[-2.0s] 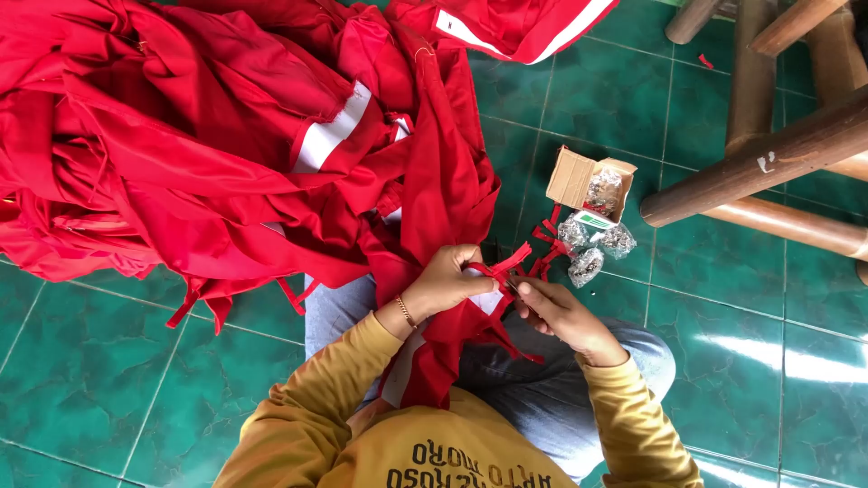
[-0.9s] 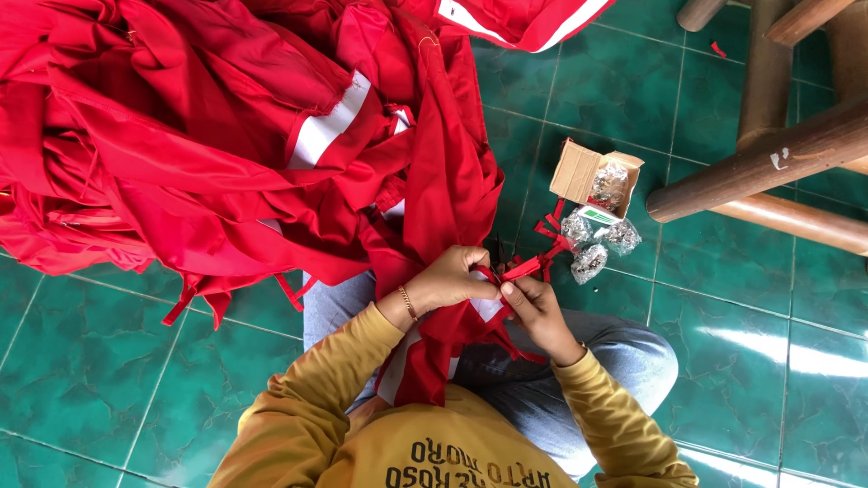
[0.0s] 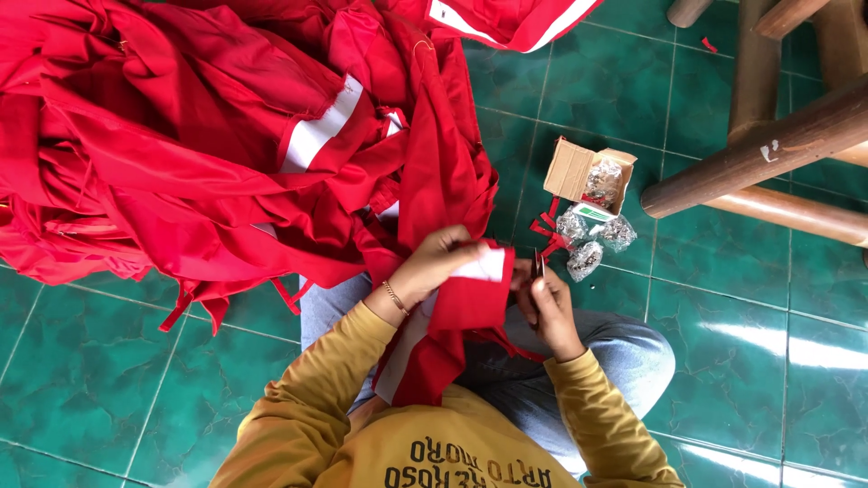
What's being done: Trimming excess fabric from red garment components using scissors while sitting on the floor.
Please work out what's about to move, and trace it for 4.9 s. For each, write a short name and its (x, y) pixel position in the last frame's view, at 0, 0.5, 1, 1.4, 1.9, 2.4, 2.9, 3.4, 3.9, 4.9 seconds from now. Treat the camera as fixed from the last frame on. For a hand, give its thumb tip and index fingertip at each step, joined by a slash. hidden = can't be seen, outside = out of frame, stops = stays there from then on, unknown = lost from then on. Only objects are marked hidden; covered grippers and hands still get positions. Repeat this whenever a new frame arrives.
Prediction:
red garment with white-lined waistband: (450, 251) (447, 238) (444, 247) (449, 254) (451, 248) (450, 244) (447, 237) (452, 219) (453, 212) (453, 211)
black thread snips: (537, 266) (564, 259) (521, 279) (526, 267) (515, 256) (552, 242) (532, 243) (535, 233) (539, 222) (539, 222)
small red fabric scrap: (510, 234) (509, 186) stops
left hand: (485, 249)/(476, 252) (496, 316)/(493, 233) (437, 226)/(446, 240) (460, 240)/(460, 253) (460, 255)/(463, 261) (464, 256)/(469, 259) (431, 203)/(440, 209) (454, 239)/(447, 235) (447, 233)/(443, 229) (450, 232)/(444, 231)
right hand: (539, 277)/(513, 266) (516, 255)/(524, 252) (486, 272)/(488, 270) (492, 259)/(500, 257) (509, 245)/(510, 212) (501, 253)/(515, 195) (529, 257)/(537, 238) (521, 245)/(528, 229) (635, 236)/(632, 231) (610, 234)/(611, 236)

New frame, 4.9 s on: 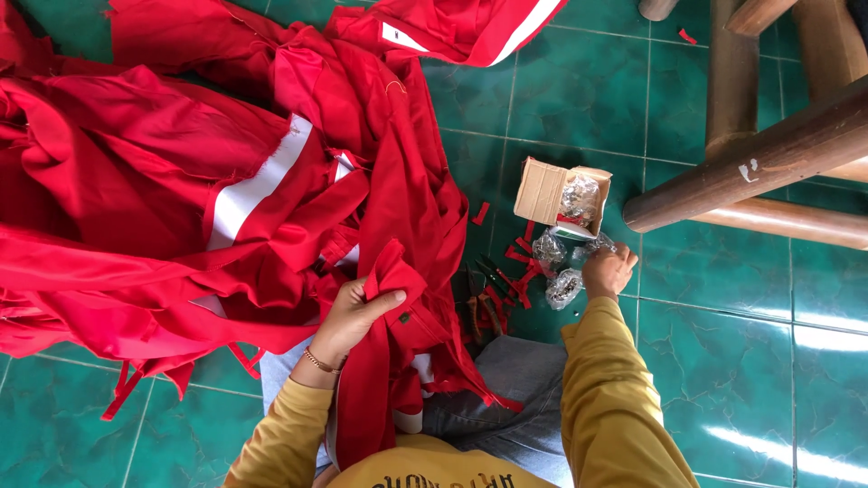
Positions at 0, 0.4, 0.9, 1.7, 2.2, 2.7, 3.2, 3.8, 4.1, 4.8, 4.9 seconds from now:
red garment with white-lined waistband: (404, 271) (404, 272) (407, 273) (387, 303) (373, 308) (378, 307) (377, 298) (371, 300) (370, 301) (384, 318) (391, 309)
small metal hook fastener: hidden hidden (608, 247) (418, 354) (404, 348) (412, 331) (407, 316) (410, 322) (415, 327) (439, 324) (430, 325)
clear bag of metal fasteners: (597, 249) (597, 249) (593, 254) (584, 269) stops
left hand: (403, 295)/(396, 295) (404, 296)/(397, 295) (408, 298)/(400, 297) (412, 323)/(412, 318) (406, 330)/(409, 324) (411, 331)/(413, 318) (383, 319)/(401, 322) (406, 327)/(408, 320) (405, 331)/(410, 328) (399, 333)/(395, 283) (399, 322)/(405, 304)
right hand: (594, 255)/(595, 256) (593, 256)/(598, 256) (602, 244)/(610, 245) (424, 357)/(417, 350) (408, 350)/(401, 347) (410, 336)/(412, 333) (415, 317)/(412, 314) (420, 319)/(418, 322) (424, 330)/(425, 321) (443, 331)/(445, 325) (435, 334)/(436, 328)

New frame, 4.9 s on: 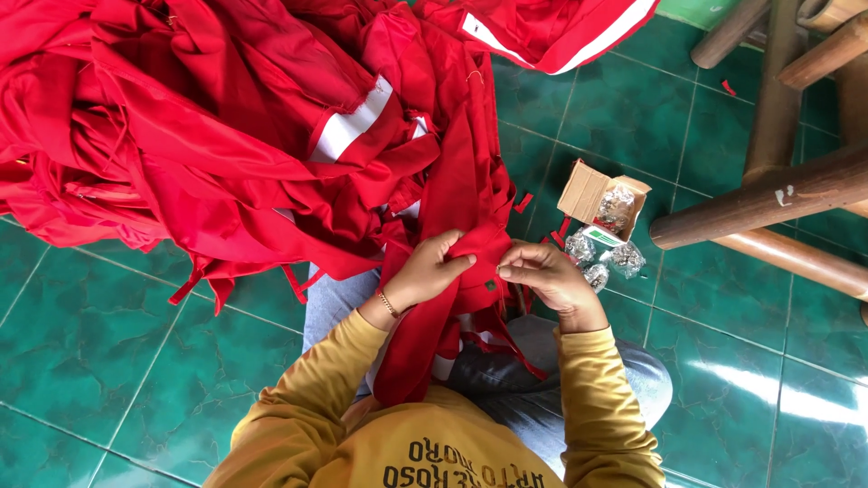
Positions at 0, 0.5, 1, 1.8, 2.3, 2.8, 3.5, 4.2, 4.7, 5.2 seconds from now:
red garment with white-lined waistband: (464, 248) (464, 254) (463, 262) (463, 266) (465, 265) (471, 249) stops
left hand: (470, 261)/(477, 246) (472, 258)/(479, 255) (467, 252)/(478, 252) (471, 258)/(474, 260) (475, 256)/(477, 258) (494, 268)/(483, 264) (486, 269)/(482, 269) (481, 256)/(474, 253) (485, 263)/(478, 262) (474, 257)/(471, 256)
right hand: (501, 277)/(503, 273) (492, 277)/(493, 269) (492, 275)/(491, 268) (492, 277)/(493, 269) (492, 277)/(493, 270) (492, 276)/(493, 268) (491, 274)/(492, 258) (488, 265)/(495, 263) (486, 267)/(487, 263) (484, 261)/(479, 257)

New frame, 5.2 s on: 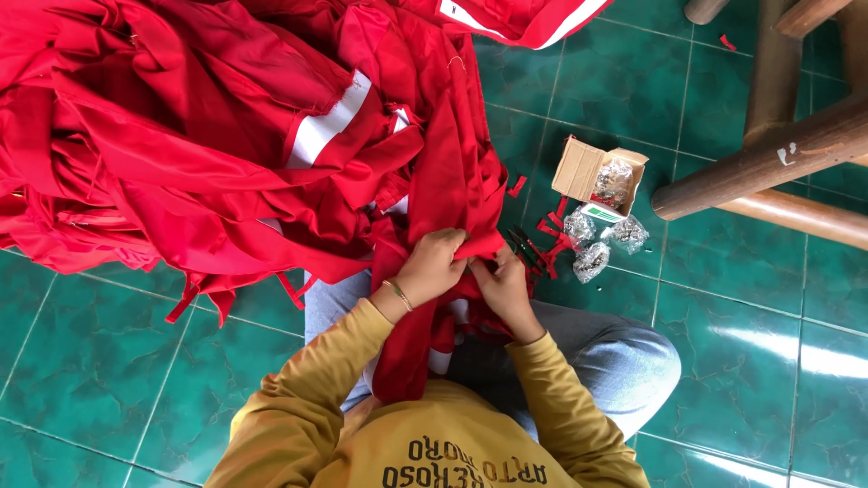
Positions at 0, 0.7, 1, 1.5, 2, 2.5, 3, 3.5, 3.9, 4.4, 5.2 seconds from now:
red garment with white-lined waistband: (461, 241) (456, 237) (443, 242) (445, 249) (451, 240) (457, 232) (460, 224) (463, 221) (462, 219) (464, 219) (457, 222)
clear bag of metal fasteners: (579, 226) (579, 226) (579, 226) (579, 226) (579, 226) (579, 226) (579, 226) (571, 215) (571, 212) (573, 207) (564, 214)
left hand: (464, 251)/(461, 251) (459, 250)/(474, 237) (438, 275)/(460, 272) (440, 276)/(423, 244) (436, 257)/(436, 250) (441, 257)/(441, 253) (448, 255)/(450, 252) stops
right hand: (474, 254)/(469, 251) (482, 249)/(485, 253) (488, 252)/(477, 250) (449, 286)/(441, 282) (570, 228)/(581, 227) (571, 242)/(587, 250) (575, 246)/(591, 235) (567, 236)/(577, 222) (577, 223)/(576, 221) (577, 223)/(562, 217) (559, 228)/(563, 226)

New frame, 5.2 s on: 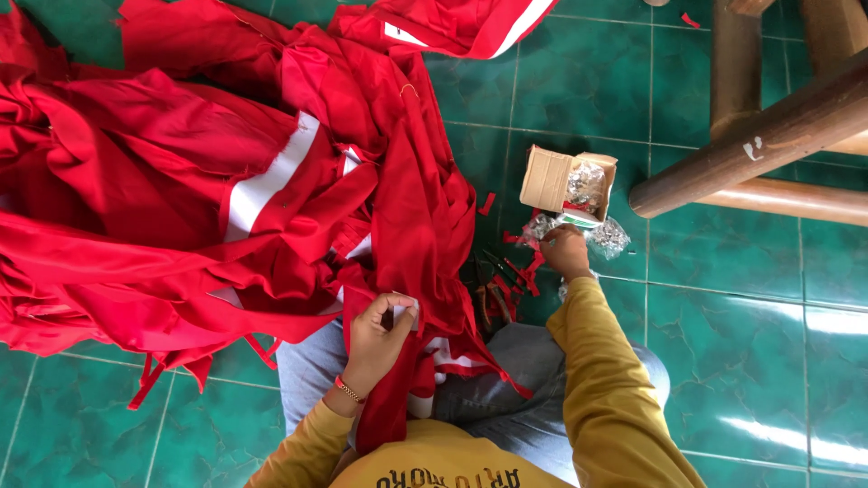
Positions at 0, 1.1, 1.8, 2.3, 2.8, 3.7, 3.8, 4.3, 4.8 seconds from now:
red garment with white-lined waistband: (415, 271) (420, 275) (419, 275) (420, 276) (420, 278) (387, 319) stops
small metal backing plate: hidden hidden hidden hidden (548, 233) (424, 352) (422, 352) stops
clear bag of metal fasteners: (542, 226) (541, 228) (541, 226) (542, 228) (540, 232) (523, 257) stops
left hand: (413, 311)/(415, 305) (425, 317)/(427, 309) (428, 316)/(429, 309) (429, 315)/(430, 308) (429, 316)/(431, 310) (423, 359)/(420, 351) (423, 362)/(420, 354) (424, 365)/(421, 357) (416, 360)/(414, 354)
right hand: (539, 241)/(544, 238) (540, 243)/(533, 237) (539, 243)/(538, 236) (538, 241)/(535, 237) (547, 237)/(544, 229) (429, 351)/(427, 348) (427, 351)/(426, 348) (423, 358)/(422, 356) (423, 351)/(419, 348)

